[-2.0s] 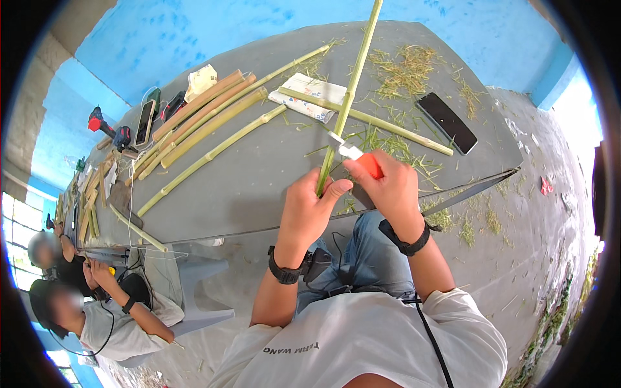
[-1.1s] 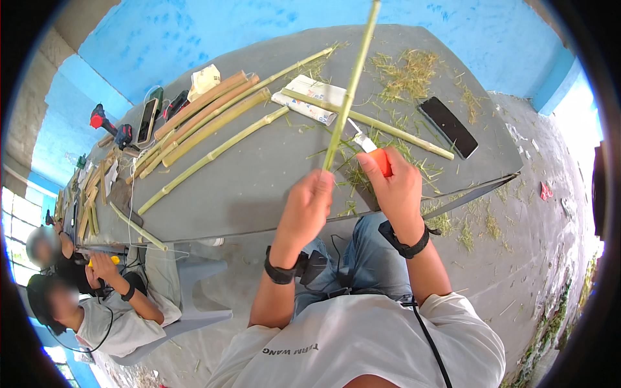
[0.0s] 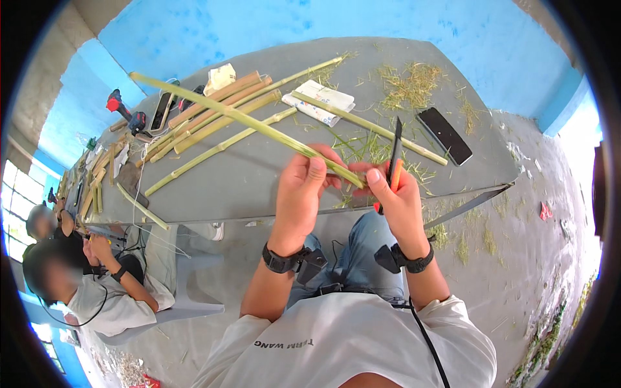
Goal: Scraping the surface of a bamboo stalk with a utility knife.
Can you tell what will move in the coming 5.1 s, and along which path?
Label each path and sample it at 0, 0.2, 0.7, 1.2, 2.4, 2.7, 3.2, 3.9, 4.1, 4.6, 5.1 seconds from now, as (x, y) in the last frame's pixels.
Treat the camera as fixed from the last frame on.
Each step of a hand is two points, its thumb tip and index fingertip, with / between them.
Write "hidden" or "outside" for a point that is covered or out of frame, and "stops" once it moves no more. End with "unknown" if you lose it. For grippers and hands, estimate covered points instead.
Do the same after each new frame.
scraped green bamboo stalk: (254, 124) (266, 137) (322, 180) (343, 187) (315, 183) stops
orange utility knife: (394, 167) (418, 166) (459, 162) (413, 139) (353, 176) (354, 167) (353, 176) (352, 173) (354, 170) (354, 172) (370, 153)
left hand: (313, 155)/(331, 155) (340, 161)/(356, 158) (370, 202)/(368, 190) (345, 190)/(352, 187) (343, 179)/(332, 189) (342, 172)/(327, 194) (339, 173)/(326, 190) (332, 170)/(321, 194) (337, 173)/(321, 198) (335, 172)/(315, 200) (334, 165)/(315, 197)
right hand: (369, 166)/(378, 184) (391, 165)/(400, 183) (436, 153)/(443, 168) (396, 134)/(395, 149) (336, 187)/(355, 179) (337, 172)/(359, 170) (335, 184)/(356, 179) (336, 179)/(356, 174) (336, 179)/(356, 174) (335, 181)/(360, 177) (350, 155)/(371, 161)

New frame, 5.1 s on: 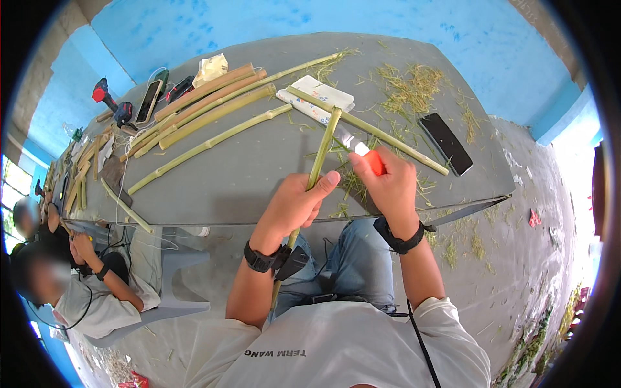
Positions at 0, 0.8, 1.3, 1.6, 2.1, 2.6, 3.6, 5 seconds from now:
orange utility knife: (371, 159) (374, 157) (378, 150) (357, 173) (381, 148) (377, 154) (355, 177) (359, 160)
left hand: (333, 171)/(310, 203) (330, 173)/(311, 203) (326, 171)/(314, 202) (318, 170)/(321, 194) (322, 172)/(323, 195) (316, 169)/(328, 160) (341, 181)/(329, 198) (316, 171)/(322, 180)
right hand: (350, 160)/(372, 167) (354, 156)/(377, 168) (352, 158)/(376, 166) (337, 177)/(364, 180) (356, 150)/(379, 162) (362, 149)/(380, 166) (336, 187)/(359, 182) (337, 164)/(359, 172)

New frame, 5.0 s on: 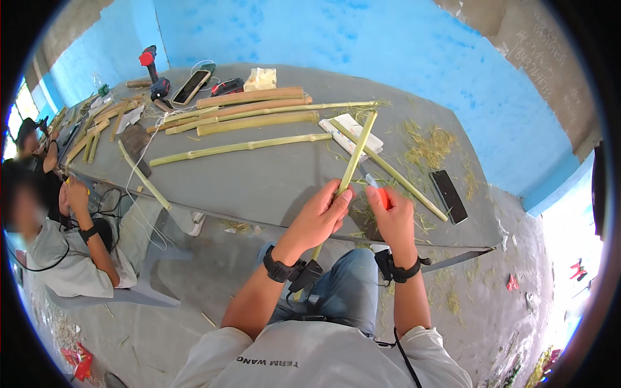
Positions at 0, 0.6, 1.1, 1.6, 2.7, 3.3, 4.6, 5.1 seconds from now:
scraped green bamboo stalk: (338, 199) (292, 205) (300, 201) (302, 197) (299, 200) (298, 204) (287, 193) (306, 187)
orange utility knife: (380, 195) (347, 185) (339, 196) (343, 193) (353, 185) (350, 186) (355, 187) (355, 189)
left hand: (348, 194)/(349, 204) (313, 175)/(307, 192) (328, 193)/(317, 199) (329, 193)/(313, 200) (299, 174)/(314, 180) (303, 181)/(317, 188) (281, 163)/(292, 153) (307, 183)/(317, 178)
right hand: (364, 194)/(377, 206) (333, 180)/(349, 197) (326, 198)/(341, 206) (327, 195)/(344, 199) (344, 183)/(357, 193) stops

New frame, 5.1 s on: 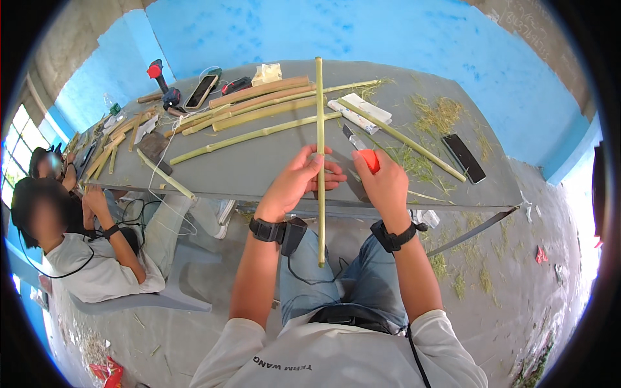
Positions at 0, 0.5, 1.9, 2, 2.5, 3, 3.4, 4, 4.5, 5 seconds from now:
scraped green bamboo stalk: (321, 160) (322, 160) (320, 154) (320, 154) (299, 159) (304, 196) (326, 235) (340, 259) (330, 257) (328, 259)
orange utility knife: (369, 158) (357, 166) (367, 155) (367, 152) (411, 216) (447, 219) (458, 217) (431, 239) (375, 263) (371, 266)
left hand: (321, 155)/(331, 151) (328, 160)/(336, 159) (314, 150)/(331, 157) (313, 145)/(331, 151) (303, 168)/(319, 160) (303, 209)/(309, 190) (303, 250)/(306, 225) (338, 274)/(344, 272) (341, 270)/(342, 261) (351, 270)/(339, 265)
right hand: (355, 156)/(370, 164) (343, 166)/(361, 173) (356, 153)/(370, 164) (356, 151)/(370, 162) (395, 215)/(393, 218) (425, 220)/(433, 230) (434, 224)/(446, 230) (418, 236)/(435, 236) (357, 272)/(385, 263) (355, 275)/(381, 267)

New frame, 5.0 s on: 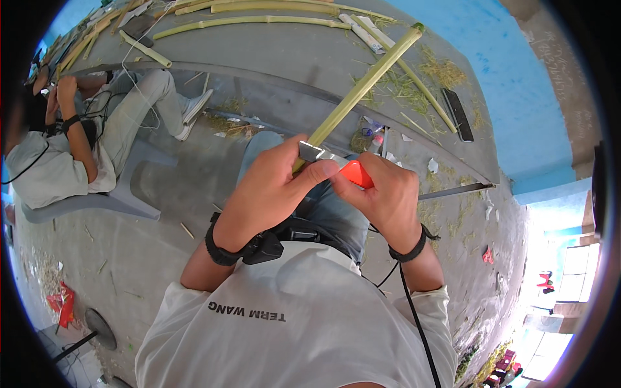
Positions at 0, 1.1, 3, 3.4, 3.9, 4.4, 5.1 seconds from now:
scraped green bamboo stalk: (310, 147) (310, 144) (318, 136) (312, 137) (335, 126) (359, 130) (356, 124)
orange utility knife: (353, 172) (355, 168) (372, 154) (430, 130) (443, 127) (450, 122) (478, 145)
left hand: (337, 164)/(318, 161) (337, 158)/(313, 158) (327, 154)/(299, 175) (316, 156)/(288, 179) (307, 155)/(286, 174) (303, 164)/(289, 167) (236, 138)/(240, 136)
right hand: (333, 177)/(364, 176) (330, 172)/(365, 176) (343, 155)/(377, 164) (410, 121)/(422, 143) (422, 117)/(418, 120) (444, 110)/(421, 103) (486, 132)/(475, 119)

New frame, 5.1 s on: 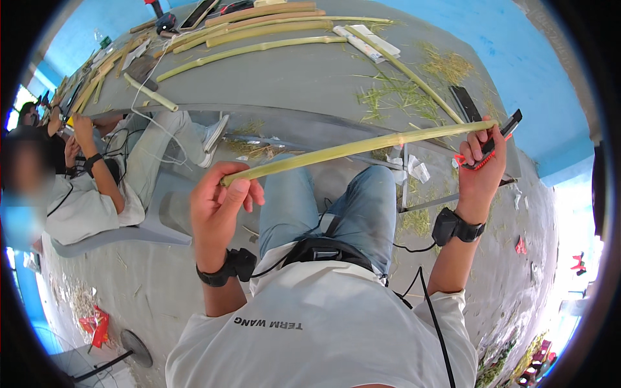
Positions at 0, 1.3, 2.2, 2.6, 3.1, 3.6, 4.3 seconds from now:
scraped green bamboo stalk: (359, 146) (381, 113) (359, 107) (353, 110) (338, 145) (340, 132) (341, 117)
orange utility knife: (490, 144) (393, 169) (378, 169) (374, 163) (376, 173) (369, 174) (393, 162)
left hand: (245, 178)/(250, 173) (350, 165)/(359, 166) (356, 178)/(340, 165) (361, 169)/(337, 170) (353, 174)/(340, 188) (351, 175)/(322, 199) (320, 155)/(337, 172)
right hand: (497, 129)/(484, 116) (370, 175)/(395, 175) (350, 172)/(385, 177) (346, 167)/(382, 174) (351, 177)/(382, 178) (346, 180)/(377, 179) (367, 159)/(392, 170)

